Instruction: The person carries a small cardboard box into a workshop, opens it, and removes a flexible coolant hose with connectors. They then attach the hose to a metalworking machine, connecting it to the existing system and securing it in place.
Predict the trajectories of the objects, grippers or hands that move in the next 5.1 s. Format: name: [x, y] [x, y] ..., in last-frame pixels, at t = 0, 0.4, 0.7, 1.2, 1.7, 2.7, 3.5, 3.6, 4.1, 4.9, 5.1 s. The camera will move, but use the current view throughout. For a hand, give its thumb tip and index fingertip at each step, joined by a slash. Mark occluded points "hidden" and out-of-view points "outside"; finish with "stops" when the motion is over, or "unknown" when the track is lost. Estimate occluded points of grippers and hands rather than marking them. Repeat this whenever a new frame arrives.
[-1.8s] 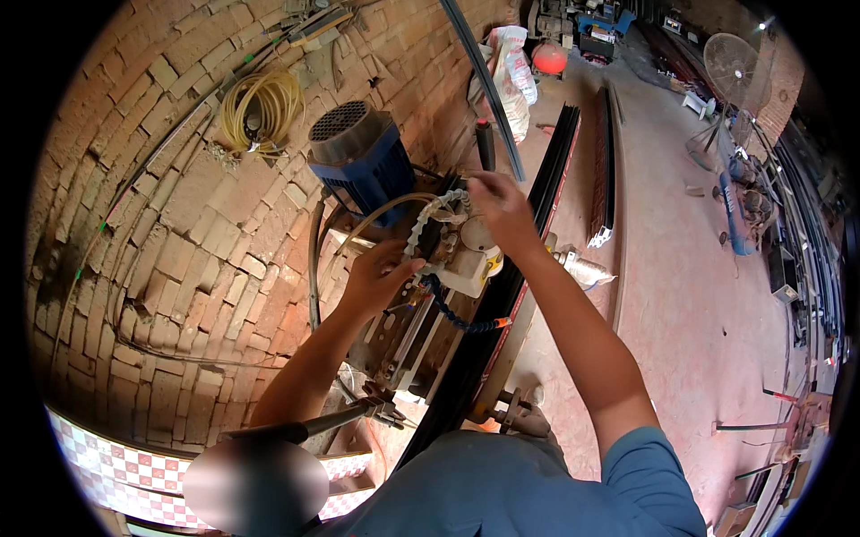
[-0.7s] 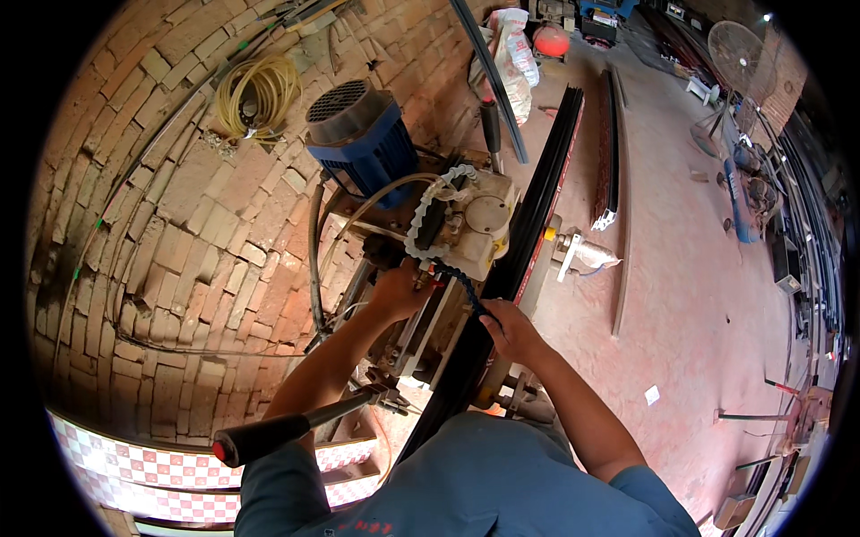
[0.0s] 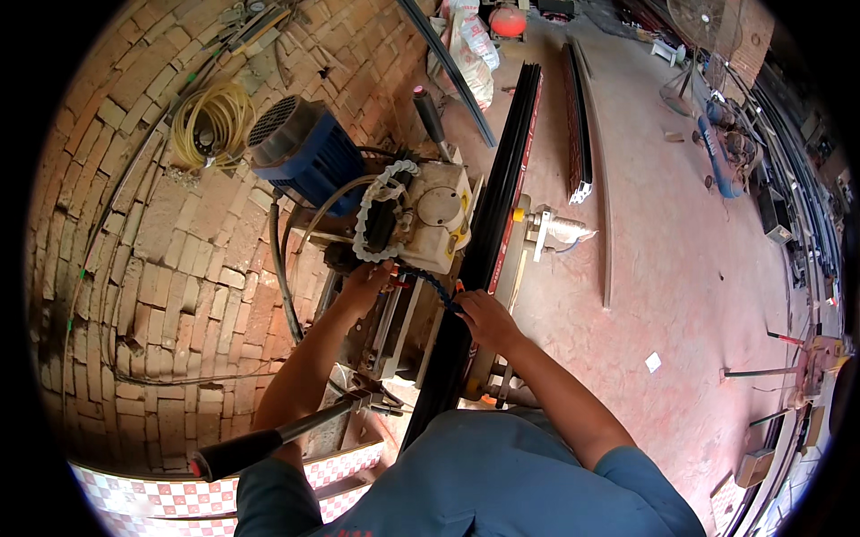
left hand: [388, 265]/[390, 271] [388, 265]/[391, 269] [391, 266]/[389, 271] [379, 264]/[386, 274] [354, 278]/[360, 275] [287, 415]/[303, 422] [348, 478]/[345, 468] [392, 461]/[386, 453] [490, 445]/[486, 440] [498, 423]/[495, 421] [499, 373]/[493, 372]
right hand: [461, 316]/[459, 302] [469, 306]/[463, 292] [460, 313]/[464, 291] [445, 297]/[444, 294] [463, 328]/[466, 325] [488, 392]/[488, 386] [508, 348]/[501, 344] [520, 340]/[515, 336] [510, 273]/[506, 270] [420, 207]/[403, 200] [418, 214]/[410, 208]

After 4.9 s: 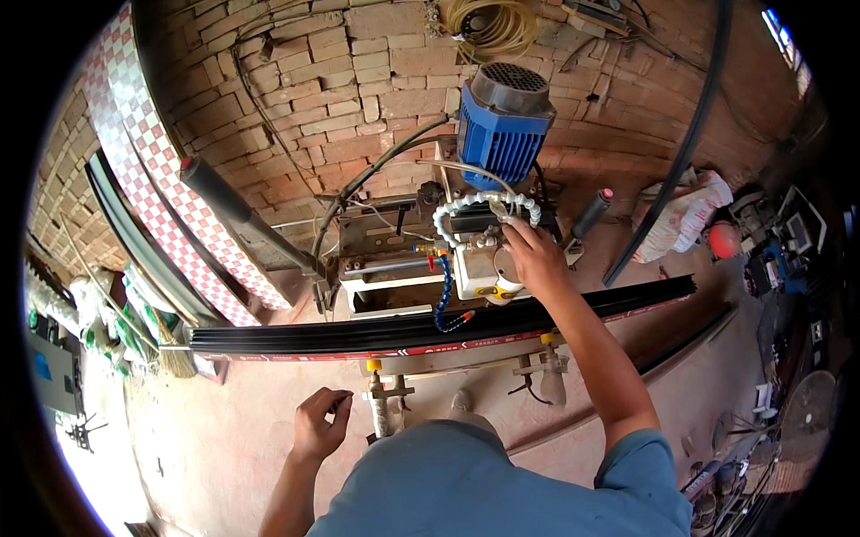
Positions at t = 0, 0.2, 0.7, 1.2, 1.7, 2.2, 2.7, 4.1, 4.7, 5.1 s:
left hand: [348, 400]/[349, 396] [392, 383]/[391, 377] [491, 256]/[485, 233] [488, 255]/[489, 237] [481, 251]/[477, 233] [478, 250]/[474, 237] [481, 251]/[475, 238] [490, 252]/[473, 236] stops
right hand: [510, 247]/[509, 229] [504, 249]/[505, 239] [499, 247]/[499, 234] [503, 252]/[498, 232] [501, 248]/[496, 235] stops

